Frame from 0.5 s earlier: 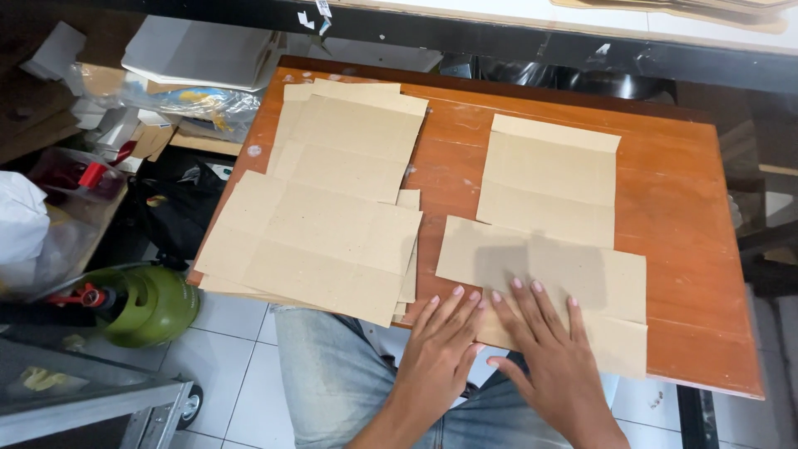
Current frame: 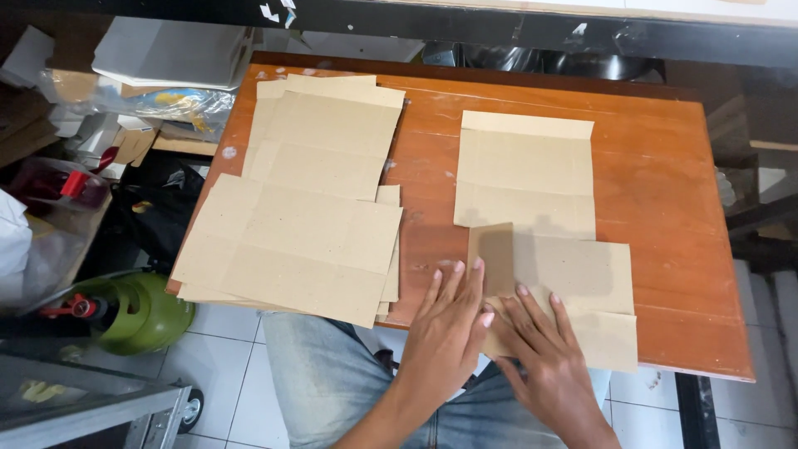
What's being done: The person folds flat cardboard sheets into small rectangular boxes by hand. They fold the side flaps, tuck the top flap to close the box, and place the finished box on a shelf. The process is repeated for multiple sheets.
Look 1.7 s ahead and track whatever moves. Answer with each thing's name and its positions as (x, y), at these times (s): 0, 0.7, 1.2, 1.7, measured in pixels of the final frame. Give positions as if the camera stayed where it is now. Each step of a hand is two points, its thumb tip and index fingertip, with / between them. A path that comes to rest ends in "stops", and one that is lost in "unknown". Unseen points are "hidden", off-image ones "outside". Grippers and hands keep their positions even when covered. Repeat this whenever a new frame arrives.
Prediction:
left hand: (488, 314)/(483, 265) (486, 320)/(481, 281) (496, 322)/(480, 280) (480, 336)/(476, 279)
right hand: (494, 350)/(490, 312) (472, 295)/(480, 245) (479, 298)/(473, 257) (481, 297)/(473, 261)

